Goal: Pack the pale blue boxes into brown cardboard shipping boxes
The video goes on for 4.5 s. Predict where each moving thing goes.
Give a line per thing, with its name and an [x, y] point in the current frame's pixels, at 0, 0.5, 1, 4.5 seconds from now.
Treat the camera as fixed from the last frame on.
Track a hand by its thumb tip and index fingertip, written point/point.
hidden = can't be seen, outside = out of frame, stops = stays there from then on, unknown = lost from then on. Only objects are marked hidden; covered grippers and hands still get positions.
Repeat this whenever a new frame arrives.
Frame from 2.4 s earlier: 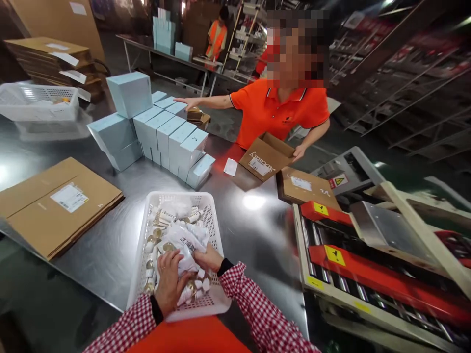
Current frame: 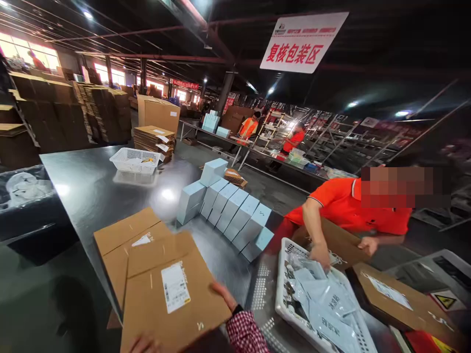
brown cardboard shipping box: [173, 294] [201, 320] outside hidden
left hand: [145, 351]/[163, 343] [187, 266]/[177, 246] [191, 319]/[201, 286] unknown

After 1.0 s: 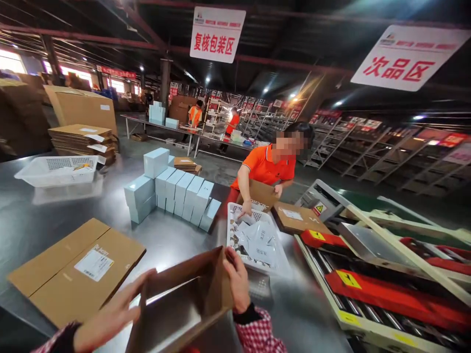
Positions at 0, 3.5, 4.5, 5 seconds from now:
brown cardboard shipping box: [180, 304] hidden [155, 324] [180, 310]
pair of pale blue boxes: hidden [158, 314] [152, 334] [186, 313]
right hand: [223, 264]/[221, 252] [197, 307]/[185, 314] [154, 332]/[157, 317] [210, 226]/[212, 224]

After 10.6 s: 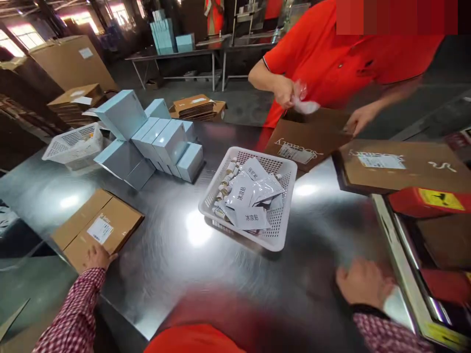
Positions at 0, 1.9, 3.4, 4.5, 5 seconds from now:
brown cardboard shipping box: hidden [94, 291] [110, 284] hidden [78, 250]
pair of pale blue boxes: hidden hidden hidden [73, 141] [100, 181]
right hand: [346, 257]/[342, 252] [103, 335]/[104, 331] [151, 238]/[167, 228] [97, 146]/[98, 130] [116, 191]/[120, 178]

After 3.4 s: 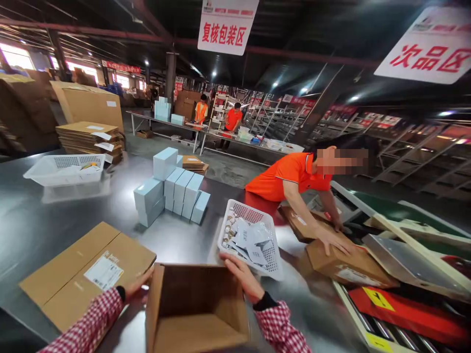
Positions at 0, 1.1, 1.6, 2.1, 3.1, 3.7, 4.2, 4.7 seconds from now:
brown cardboard shipping box: [197, 306] hidden [170, 278] [156, 280] [161, 295] [175, 315] [162, 321] [164, 342]
pair of pale blue boxes: hidden [149, 175] [156, 210] [140, 225] [168, 219] [186, 233] outside outside
right hand: [225, 260]/[218, 258] [161, 181]/[163, 170] [166, 222]/[167, 210] [136, 197]/[145, 184] [159, 226]/[169, 211] [206, 263]/[200, 242] outside outside

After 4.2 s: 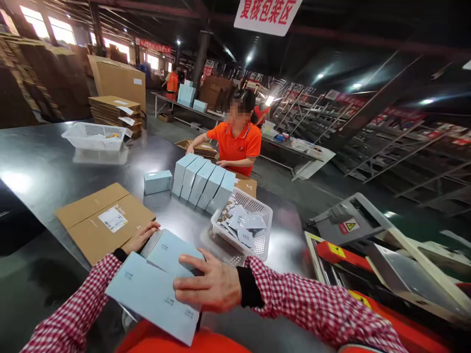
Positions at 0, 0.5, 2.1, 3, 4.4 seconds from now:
brown cardboard shipping box: [151, 250] [149, 262] [196, 272] [197, 275] [198, 277]
pair of pale blue boxes: [162, 282] [175, 277] [207, 267] stops
white printed sachet: hidden hidden hidden [243, 228] [207, 284]
left hand: [157, 228]/[159, 227] [159, 228]/[162, 233] [176, 234]/[178, 235] [176, 237]/[178, 238] [186, 271]/[184, 277]
right hand: [193, 306]/[179, 295] [201, 295]/[188, 282] [219, 216]/[225, 219] [238, 233]/[243, 233] [240, 269]/[226, 251]

